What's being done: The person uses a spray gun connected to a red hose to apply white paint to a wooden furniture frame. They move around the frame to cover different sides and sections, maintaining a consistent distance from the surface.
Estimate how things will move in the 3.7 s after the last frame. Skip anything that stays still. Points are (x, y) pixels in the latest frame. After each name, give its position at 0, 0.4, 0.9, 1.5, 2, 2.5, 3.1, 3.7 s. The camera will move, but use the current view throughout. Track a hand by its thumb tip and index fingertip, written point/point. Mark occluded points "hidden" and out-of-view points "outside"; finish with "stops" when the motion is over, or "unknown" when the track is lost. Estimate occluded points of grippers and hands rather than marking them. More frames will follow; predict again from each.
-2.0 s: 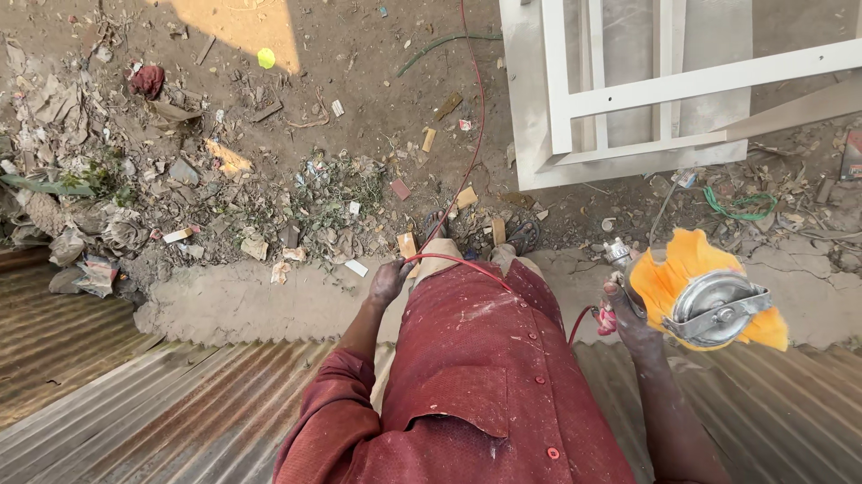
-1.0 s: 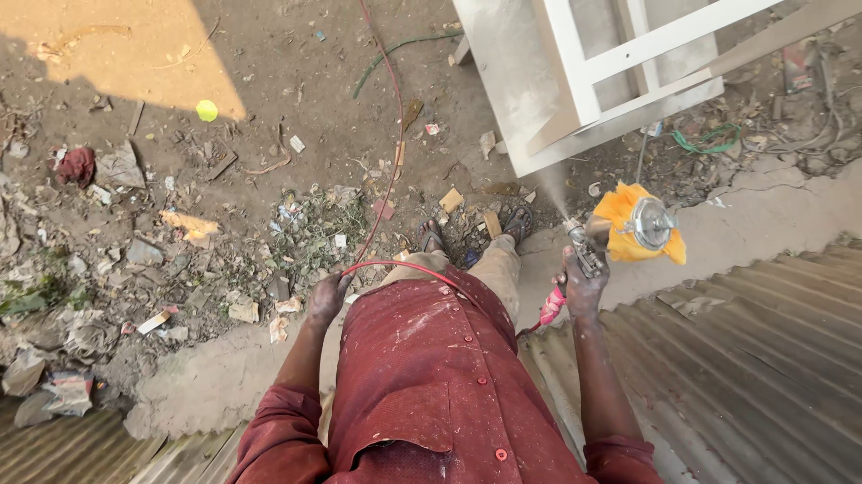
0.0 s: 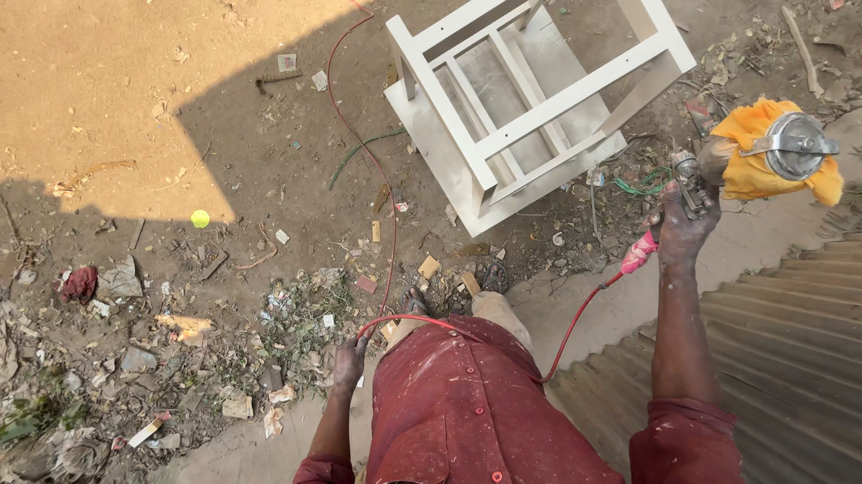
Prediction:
spray gun with metal cup and yellow cloth: (745, 161) (631, 223) (781, 126) (590, 182) (549, 120) (682, 11) (582, 61) (631, 17)
red air hose: (411, 317) (413, 322) (418, 312) (309, 281) (263, 250) (252, 225) (203, 177) (152, 87)
left hand: (368, 328)/(364, 334) (368, 334)/(362, 339) (378, 329)/(377, 326) (282, 291)/(279, 297) (239, 267)/(237, 274) (205, 249)/(213, 260) (148, 208)/(168, 225) (90, 126)/(118, 143)
right hand: (666, 184)/(686, 171) (587, 258)/(593, 240) (704, 160)/(721, 154) (537, 231)/(541, 212) (490, 159)/(497, 144) (609, 40)/(617, 46) (533, 119)/(534, 110) (564, 46)/(568, 50)

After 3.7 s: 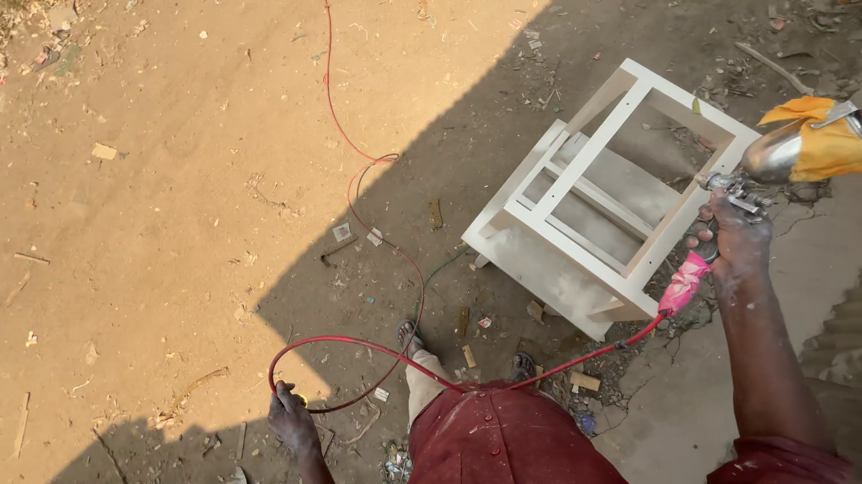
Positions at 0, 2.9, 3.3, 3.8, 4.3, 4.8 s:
spray gun with metal cup and yellow cloth: (778, 159) (537, 362) (536, 349) (600, 191) (644, 160) (665, 172)
red air hose: (353, 340) (383, 15) (383, 12) (424, 179) (387, 91) (384, 96)
left hand: (277, 384)/(293, 388) (688, 116)/(700, 99) (663, 16)/(666, 13) (427, 194)/(459, 206) (379, 110)/(400, 113) (376, 97)/(355, 106)
right hand: (715, 192)/(715, 192) (511, 307)/(510, 315) (516, 285)/(517, 295) (554, 166)/(562, 180) (595, 143)/(605, 150) (625, 140)/(631, 156)

